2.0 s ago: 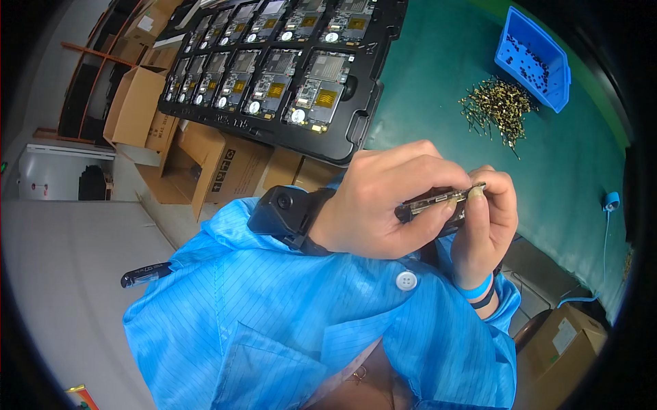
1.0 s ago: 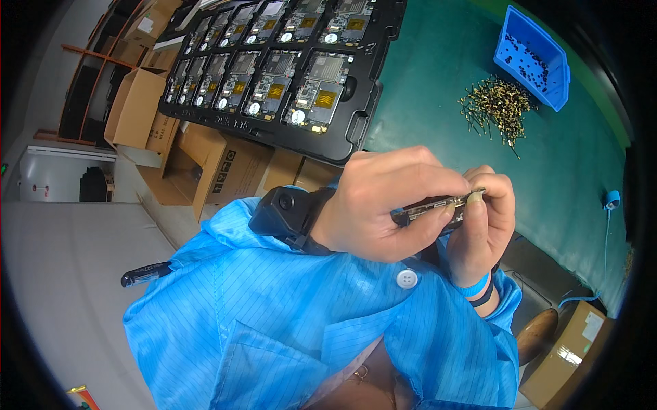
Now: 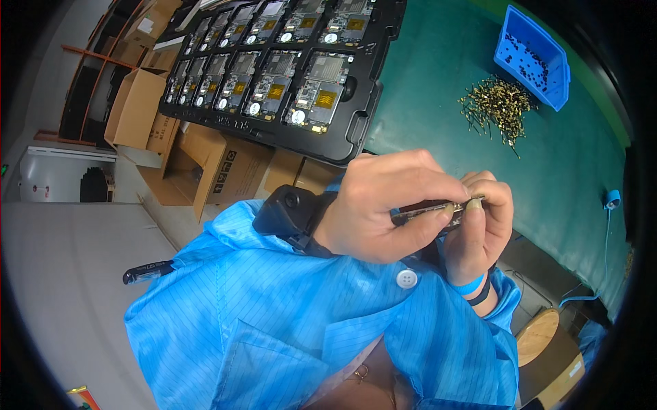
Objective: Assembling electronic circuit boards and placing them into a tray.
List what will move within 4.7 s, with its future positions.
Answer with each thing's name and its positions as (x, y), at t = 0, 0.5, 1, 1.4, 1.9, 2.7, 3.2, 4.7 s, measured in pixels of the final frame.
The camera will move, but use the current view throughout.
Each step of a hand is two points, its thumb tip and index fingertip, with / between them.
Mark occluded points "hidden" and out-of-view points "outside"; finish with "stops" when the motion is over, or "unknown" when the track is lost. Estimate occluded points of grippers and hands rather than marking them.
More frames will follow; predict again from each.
dark circuit board with metal shield: (439, 210) (439, 211) (449, 202) (463, 218) (466, 234) (466, 240) (468, 239) (451, 195)
left hand: (441, 212)/(456, 195) (440, 217)/(455, 195) (439, 197)/(455, 186) (430, 205)/(453, 199) (423, 213)/(461, 208) (438, 220)/(465, 209) (436, 215)/(466, 208) (452, 198)/(473, 180)
right hand: (461, 208)/(463, 194) (461, 209)/(462, 196) (463, 198)/(462, 181) (469, 211)/(469, 195) (472, 221)/(472, 203) (476, 222)/(477, 206) (477, 221)/(477, 205) (469, 199)/(472, 181)

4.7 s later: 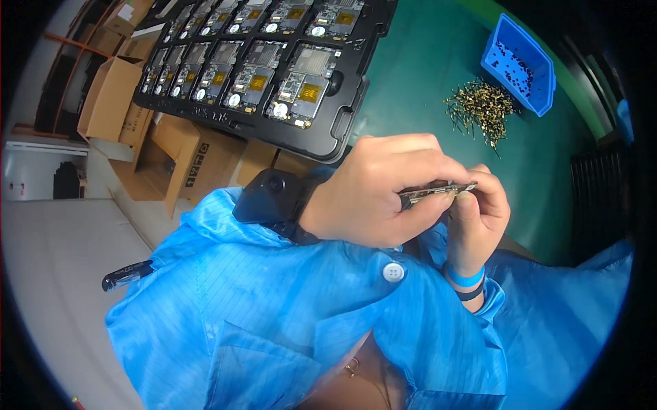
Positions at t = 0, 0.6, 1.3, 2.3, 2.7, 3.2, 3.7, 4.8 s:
dark circuit board with metal shield: (437, 192) (433, 201) (430, 210) (430, 206) (441, 186) (447, 178) (445, 171) (438, 221)
left hand: (440, 195)/(461, 178) (441, 198)/(460, 179) (438, 192)/(449, 177) (441, 191)/(452, 175) (452, 186)/(460, 168) (458, 175)/(464, 160) (456, 166)/(460, 152) (441, 227)/(456, 210)
right hand: (455, 196)/(457, 178) (456, 194)/(458, 179) (452, 193)/(460, 175) (453, 188)/(464, 174) (455, 183)/(473, 178) (452, 177)/(469, 168) (451, 169)/(468, 159) (444, 226)/(471, 220)

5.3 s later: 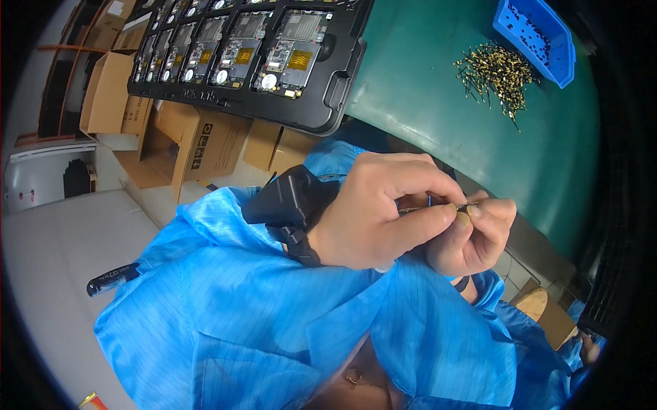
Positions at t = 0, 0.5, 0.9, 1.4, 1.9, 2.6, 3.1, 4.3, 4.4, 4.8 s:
dark circuit board with metal shield: (433, 209) (450, 184) (483, 221) (480, 215) hidden hidden hidden (482, 146) (476, 141) (464, 131)
left hand: (442, 217)/(452, 202) (459, 193)/(463, 167) (450, 186)/(482, 184) (456, 188)/(474, 174) (457, 196)/(470, 178) (461, 200)/(472, 179) (457, 199)/(468, 180) (474, 135)/(493, 128) (476, 134)/(493, 126) (476, 129)/(491, 124)
right hand: (447, 213)/(470, 209) (475, 191)/(486, 168) (489, 201)/(492, 172) (489, 189)/(491, 163) (491, 193)/(491, 167) (495, 191)/(491, 167) (492, 189)/(488, 167) (478, 163)/(506, 140) (477, 161)/(502, 137) (474, 157)/(503, 134)

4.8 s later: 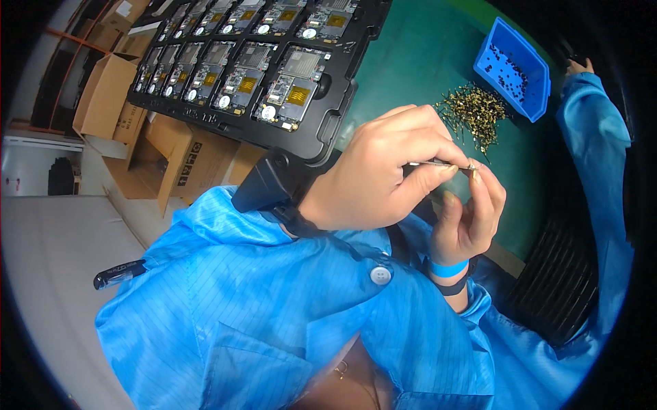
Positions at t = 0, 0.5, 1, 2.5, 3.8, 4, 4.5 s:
dark circuit board with metal shield: (436, 166) (437, 165) (428, 175) outside outside stops
left hand: (444, 166)/(457, 161) (446, 177)/(452, 115) (404, 208)/(403, 193) outside (173, 239)/(302, 190) (177, 211)/(232, 175) (105, 62)/(121, 38)
right hand: (444, 188)/(468, 169) (457, 177)/(466, 170) (483, 183)/(479, 167) (407, 180)/(422, 170) (413, 182)/(425, 170) (426, 185)/(436, 174) (425, 176)/(434, 164)

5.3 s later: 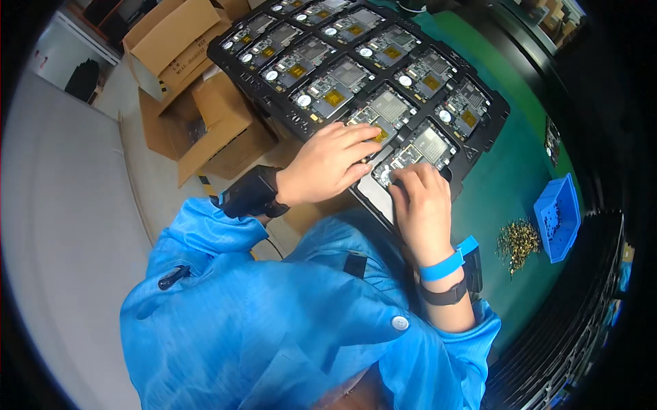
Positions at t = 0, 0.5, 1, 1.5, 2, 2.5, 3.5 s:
left hand: (363, 168)/(377, 148) (371, 164)/(382, 145) (387, 178)/(398, 157) (357, 154)/(365, 145) (353, 144)/(357, 134) (333, 125)/(335, 118) (333, 126)/(336, 121)
right hand: (395, 189)/(399, 177) (390, 176)/(389, 176) (407, 183)/(411, 161) (388, 194)/(393, 176) (381, 181)/(387, 174) (383, 175)/(390, 174) (389, 172)/(387, 171)

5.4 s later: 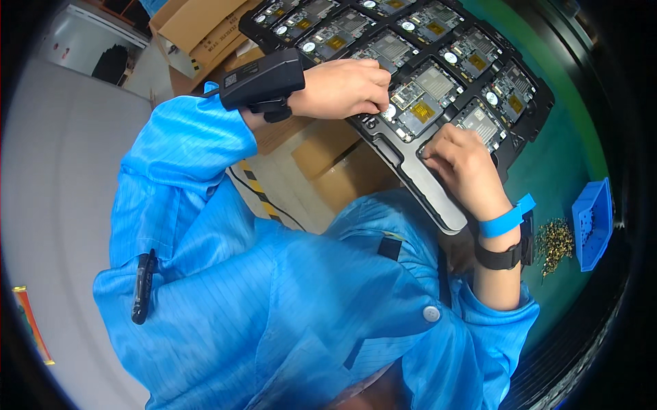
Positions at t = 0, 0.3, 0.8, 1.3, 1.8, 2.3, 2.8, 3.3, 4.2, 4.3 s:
left hand: (374, 110)/(377, 105) (371, 114)/(377, 112) (372, 107)/(379, 105) (376, 114)/(378, 111) (367, 111)/(367, 106) (358, 121)/(374, 116) (368, 125)/(373, 117) (370, 106)/(365, 101) (382, 101)/(372, 105) (394, 103)/(388, 110)
right hand: (431, 160)/(434, 159) (431, 161)/(432, 161) (434, 155)/(439, 154) (432, 158)/(437, 156) (432, 153)/(437, 150) (433, 153)/(435, 146) (430, 153)/(434, 145) (424, 149)/(425, 138) (421, 143)/(423, 137) (424, 141)/(426, 136)

